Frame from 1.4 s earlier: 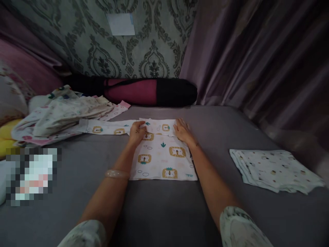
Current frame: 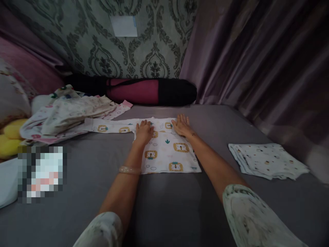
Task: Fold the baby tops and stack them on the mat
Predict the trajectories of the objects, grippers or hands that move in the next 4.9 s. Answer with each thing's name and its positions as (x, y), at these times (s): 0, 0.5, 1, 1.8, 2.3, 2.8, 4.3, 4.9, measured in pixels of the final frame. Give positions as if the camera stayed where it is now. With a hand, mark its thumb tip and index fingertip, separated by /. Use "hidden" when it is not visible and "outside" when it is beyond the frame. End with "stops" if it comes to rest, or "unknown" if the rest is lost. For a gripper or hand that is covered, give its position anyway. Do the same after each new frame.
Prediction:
white lion-print baby top: (166, 145) (163, 144) (157, 145) (158, 143) (159, 143) (159, 144) (164, 145) (163, 146)
right hand: (172, 122)/(178, 117) (165, 123)/(168, 117) (158, 124)/(160, 117) (144, 128)/(146, 122) (139, 125)/(138, 122) (130, 130)/(136, 122) (175, 119)/(174, 117) (179, 123)/(178, 124)

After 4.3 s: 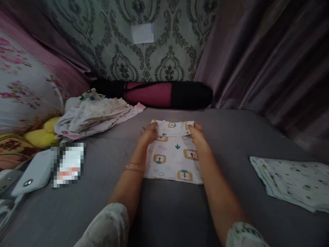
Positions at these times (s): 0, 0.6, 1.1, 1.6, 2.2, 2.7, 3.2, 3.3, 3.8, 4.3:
left hand: (155, 130)/(159, 125) (152, 127)/(150, 129) (148, 127)/(149, 127) (145, 126)/(146, 125) (165, 129)/(162, 122) (168, 132)/(168, 124) (165, 130)/(164, 123) (163, 130)/(160, 123) (159, 130)/(156, 123) (162, 130)/(161, 122)
right hand: (187, 124)/(185, 122) (191, 128)/(190, 129) (191, 129)/(190, 130) (188, 126)/(187, 123) (170, 131)/(169, 124) (174, 129)/(174, 123) (179, 127)/(179, 122) (182, 128)/(184, 122) (187, 129)/(190, 123) (181, 130)/(182, 123)

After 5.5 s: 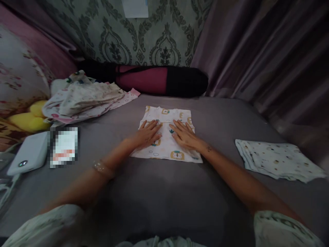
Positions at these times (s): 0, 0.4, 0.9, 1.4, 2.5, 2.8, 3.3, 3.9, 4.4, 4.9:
white lion-print baby top: (167, 134) (167, 134) (167, 135) (168, 138) (167, 134) (167, 131) (169, 123) (168, 118) stops
left hand: (161, 135)/(161, 125) (159, 140)/(159, 130) (162, 161)/(164, 145) (150, 161)/(156, 156) (137, 143)/(138, 142) (138, 136)/(139, 137) (142, 115)/(143, 118) (146, 108)/(146, 107) stops
right hand: (173, 135)/(170, 125) (172, 143)/(169, 132) (167, 160)/(161, 147) (176, 172)/(167, 158) (200, 158)/(190, 150) (200, 156)/(193, 155) (196, 122)/(195, 122) (193, 111)/(193, 112) stops

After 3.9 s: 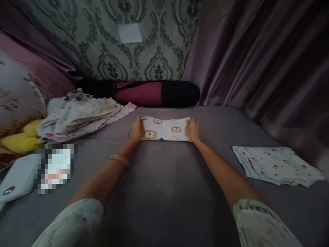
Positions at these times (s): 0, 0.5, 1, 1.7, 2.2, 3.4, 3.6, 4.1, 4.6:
left hand: (142, 121)/(143, 120) (144, 122)/(143, 121) (144, 120)/(141, 120) (161, 128)/(160, 122) (157, 126)/(150, 121) (152, 125)/(146, 121) (154, 123)/(149, 118) (156, 127)/(151, 121) (163, 129)/(159, 123)
right hand: (188, 121)/(189, 122) (188, 121)/(189, 122) (187, 120)/(187, 123) (163, 129)/(161, 122) (174, 126)/(177, 121) (176, 124)/(181, 120) (175, 122)/(178, 117) (173, 126)/(175, 120) (168, 127)/(169, 121)

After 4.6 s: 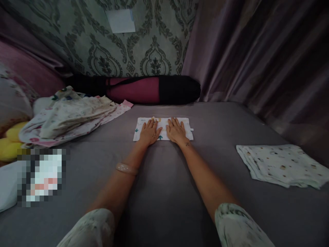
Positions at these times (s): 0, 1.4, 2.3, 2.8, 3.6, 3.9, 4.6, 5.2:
left hand: (161, 129)/(157, 122) (158, 127)/(158, 121) (154, 125)/(150, 119) (151, 123)/(145, 119) (150, 123)/(145, 119) (149, 122)/(145, 118) (159, 125)/(159, 119) (160, 128)/(157, 121)
right hand: (167, 126)/(168, 120) (160, 128)/(159, 121) (168, 124)/(171, 118) (176, 121)/(181, 117) (173, 123)/(176, 117) (174, 122)/(176, 117) (166, 124)/(168, 117) (162, 127)/(163, 121)

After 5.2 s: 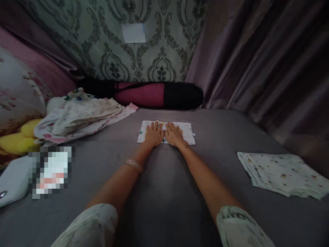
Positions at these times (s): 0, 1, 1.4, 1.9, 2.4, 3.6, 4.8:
white lion-print baby top: (166, 132) (166, 133) (166, 127) (167, 147) (166, 153) (167, 150) (167, 149)
left hand: (163, 131)/(161, 124) (151, 124)/(151, 122) (143, 114)/(146, 112) (134, 147)/(145, 144) (131, 165)/(142, 158) (150, 145)/(146, 137) (152, 142)/(147, 136)
right hand: (165, 131)/(166, 124) (182, 124)/(180, 123) (187, 119)/(185, 116) (197, 151)/(190, 149) (201, 166)/(188, 163) (183, 146)/(183, 139) (180, 143)/(182, 137)

